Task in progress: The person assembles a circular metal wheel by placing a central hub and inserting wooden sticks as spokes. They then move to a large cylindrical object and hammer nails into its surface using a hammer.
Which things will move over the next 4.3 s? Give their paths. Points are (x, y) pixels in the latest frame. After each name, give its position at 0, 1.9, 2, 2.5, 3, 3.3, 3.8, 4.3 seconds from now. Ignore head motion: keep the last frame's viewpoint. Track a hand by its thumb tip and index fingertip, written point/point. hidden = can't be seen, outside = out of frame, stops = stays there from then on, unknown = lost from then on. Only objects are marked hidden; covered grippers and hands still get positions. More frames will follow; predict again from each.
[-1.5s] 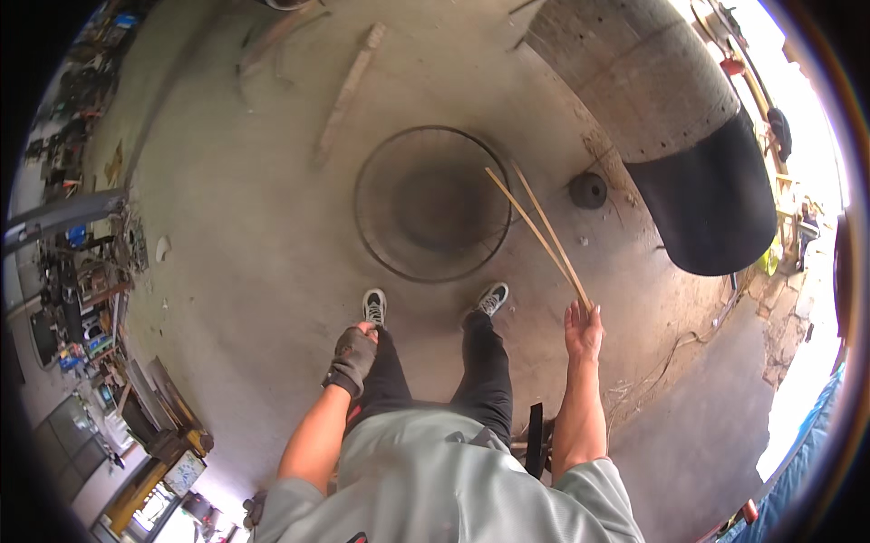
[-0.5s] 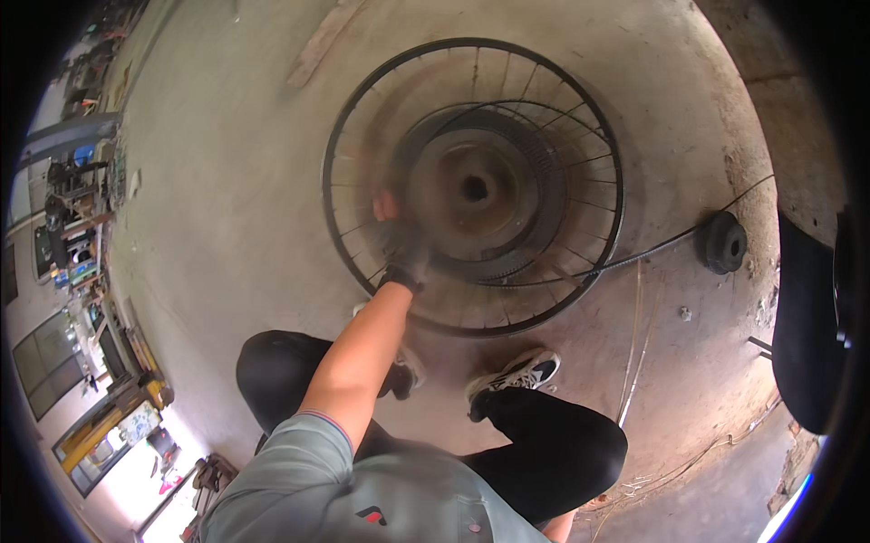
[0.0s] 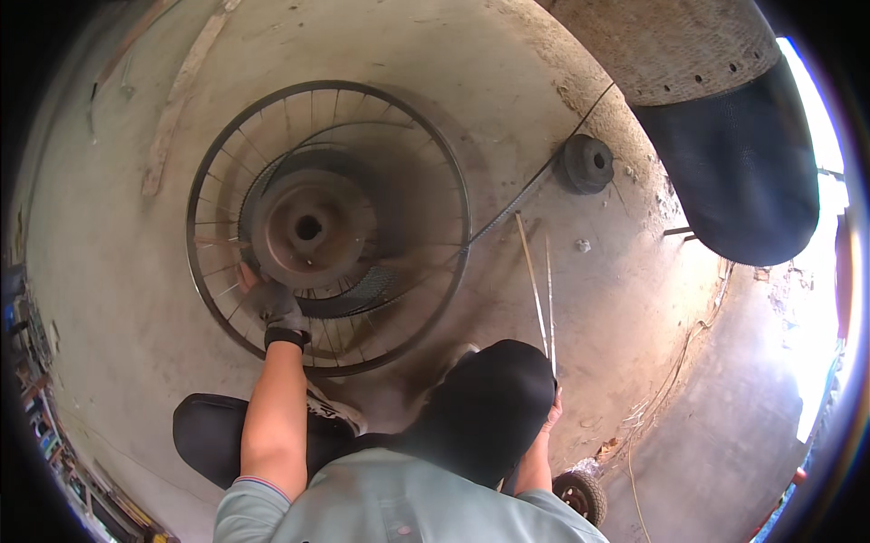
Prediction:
grooved metal pulley hub: (311, 227) (270, 236) (257, 243) (214, 279) (477, 251) (602, 278) (579, 311) (525, 334)
flat light wooden stick: (533, 288) (512, 287) stops
flat light wooden stick: (551, 301) (531, 293) stops
left hand: (263, 266)/(243, 261) (294, 257)/(264, 239) (296, 255)/(266, 238) (291, 260)/(263, 235) (289, 256)/(258, 240) (285, 265)/(256, 242) (267, 267)/(245, 249) (278, 268)/(254, 244)
right hand: (561, 390)/(552, 383) (328, 272)/(293, 225) (323, 266)/(290, 227) (303, 251)/(282, 197) (508, 254)/(506, 212) (598, 272)/(606, 251) (555, 310)/(590, 297) (442, 195)/(442, 175)

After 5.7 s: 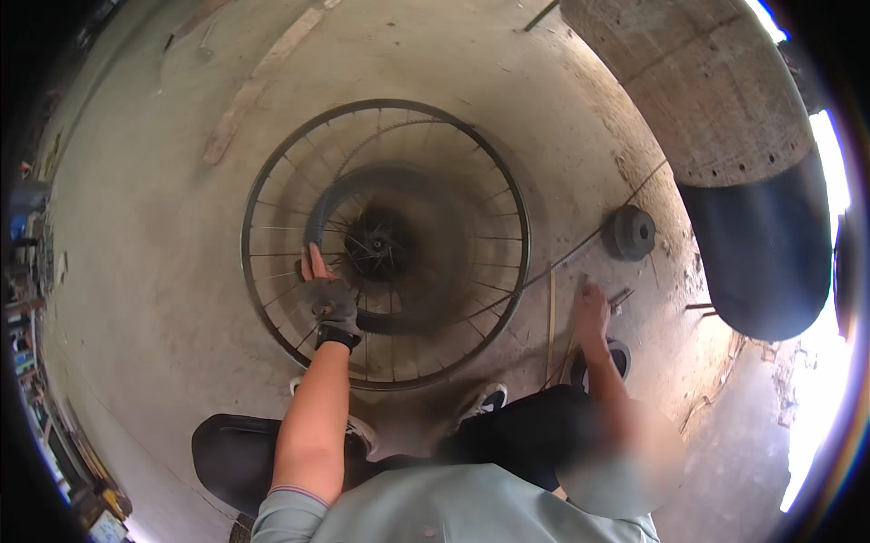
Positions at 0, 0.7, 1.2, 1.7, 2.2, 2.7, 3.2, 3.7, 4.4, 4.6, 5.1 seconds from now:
left hand: (324, 271)/(309, 243) (329, 275)/(314, 243) (330, 271)/(315, 240) (334, 267)/(321, 239) stops
right hand: (578, 292)/(583, 288) (482, 152)/(487, 155) (467, 256)/(469, 261) (459, 262)/(462, 269) (446, 264)/(450, 275) (457, 258)/(463, 265) (456, 254)/(465, 268) (456, 251)/(470, 258) (462, 265)/(469, 265) (460, 265)/(472, 267) (449, 243)/(467, 242)

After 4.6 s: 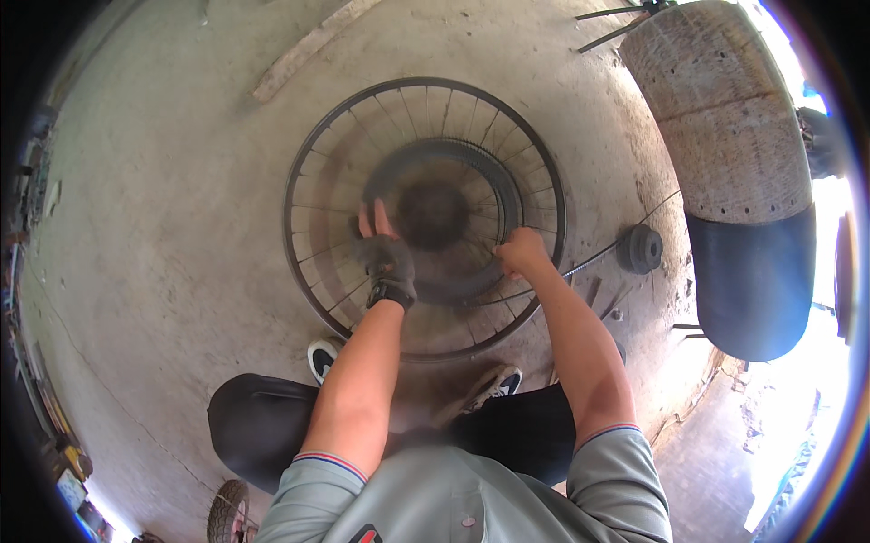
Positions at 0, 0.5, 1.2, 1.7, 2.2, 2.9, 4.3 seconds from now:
flat light wooden stick: (571, 284) (571, 284) (571, 284) (571, 284) (570, 317) (610, 309) (449, 219)
left hand: (386, 228)/(379, 198) (383, 228)/(377, 197) (378, 227)/(372, 194) (365, 223)/(359, 192) (361, 224)/(359, 191) (383, 226)/(371, 191) (379, 224)/(375, 189)
right hand: (500, 249)/(508, 254) (495, 227)/(509, 230) (530, 248)/(539, 251) (555, 346)/(558, 348) (547, 350)/(553, 351) (584, 355)/(584, 353) (453, 212)/(458, 211)

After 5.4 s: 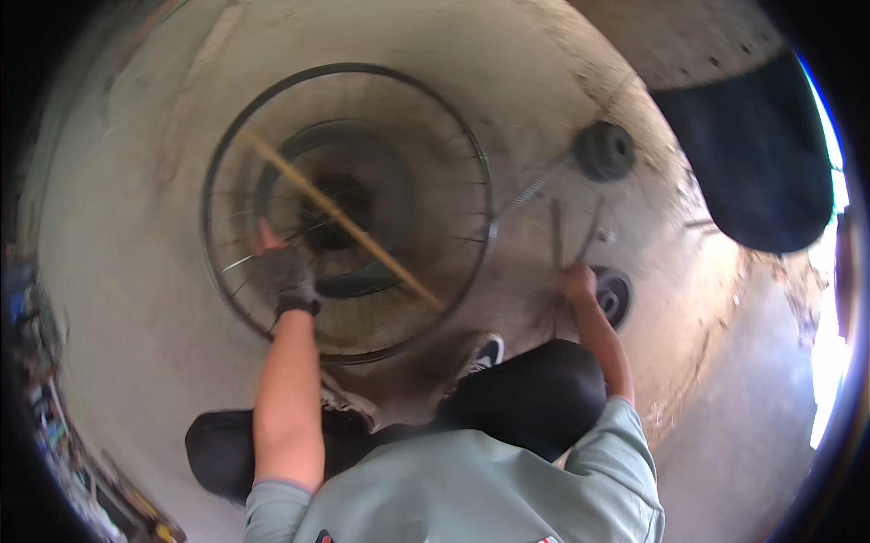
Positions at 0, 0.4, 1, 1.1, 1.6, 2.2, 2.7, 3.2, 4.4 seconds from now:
flat light wooden stick: (556, 244) (550, 266) (526, 268) (515, 263) (204, 249) (268, 225) (270, 218) (291, 202) (308, 207)
left hand: (277, 243)/(261, 217) (287, 243)/(266, 213) (292, 238)/(271, 212) (291, 239)/(270, 211) (296, 233)/(278, 211) (311, 226)/(286, 208) (298, 234)/(275, 216) (294, 239)/(270, 230) (311, 229)/(306, 217)
right hand: (562, 274)/(567, 277) (562, 274)/(570, 275) (559, 278)/(564, 275) (556, 271)/(560, 269) (352, 206)/(347, 199) (293, 234)/(289, 229) (314, 205)/(313, 206) (335, 194)/(332, 192) (336, 201)/(335, 193)

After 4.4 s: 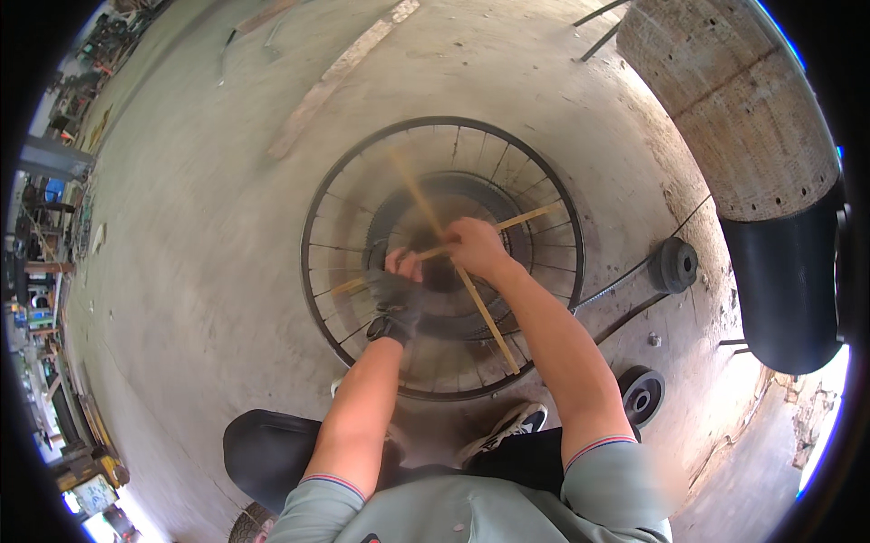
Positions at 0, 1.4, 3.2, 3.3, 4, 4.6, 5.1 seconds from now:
grooved metal pulley hub: (639, 396) (639, 396) (606, 382) (602, 378) (446, 237) (446, 241) (454, 246)
flat light wooden stick: (446, 248) (448, 246) (444, 243) (444, 242) (444, 251) (370, 281) (527, 207)
left hand: (414, 264)/(414, 252) (410, 262)/(409, 252) (410, 258)/(409, 256) (411, 257)/(410, 256) (424, 253)/(404, 239) (421, 260)/(404, 237) (412, 260)/(393, 235)
right hand: (448, 248)/(448, 240) (591, 297)/(597, 282) (619, 396)/(615, 373) (615, 397)/(610, 372) (457, 244)/(454, 227) (446, 292)/(438, 246) (440, 300)/(433, 257)

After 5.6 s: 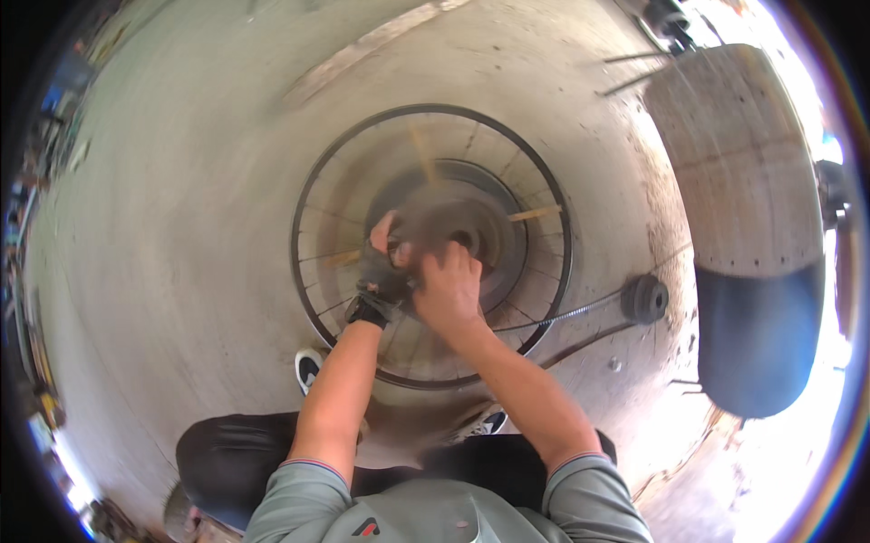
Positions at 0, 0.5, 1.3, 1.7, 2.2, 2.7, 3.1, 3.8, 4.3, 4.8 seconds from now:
thin dark flat strip: (582, 345) (582, 345) (582, 345) (582, 345) (582, 345) (582, 345) (582, 345) (587, 357) (581, 374) (604, 409)
left hand: (410, 242)/(390, 211) (372, 213)/(364, 198) (377, 201)/(379, 200) (380, 197)/(387, 200) (353, 191)/(350, 180) (247, 258)/(243, 263) (232, 285)/(231, 292) (257, 271)/(256, 275) (220, 204)/(216, 205) (182, 129)/(180, 130)
right hand: (421, 289)/(430, 263) (506, 263)/(518, 255) (484, 262)/(499, 260) (481, 261)/(493, 260) (559, 276)/(555, 279) (524, 349)/(527, 348) (540, 355)/(538, 369) (553, 361)/(551, 365) (540, 401)/(540, 405) (581, 456)/(577, 452)

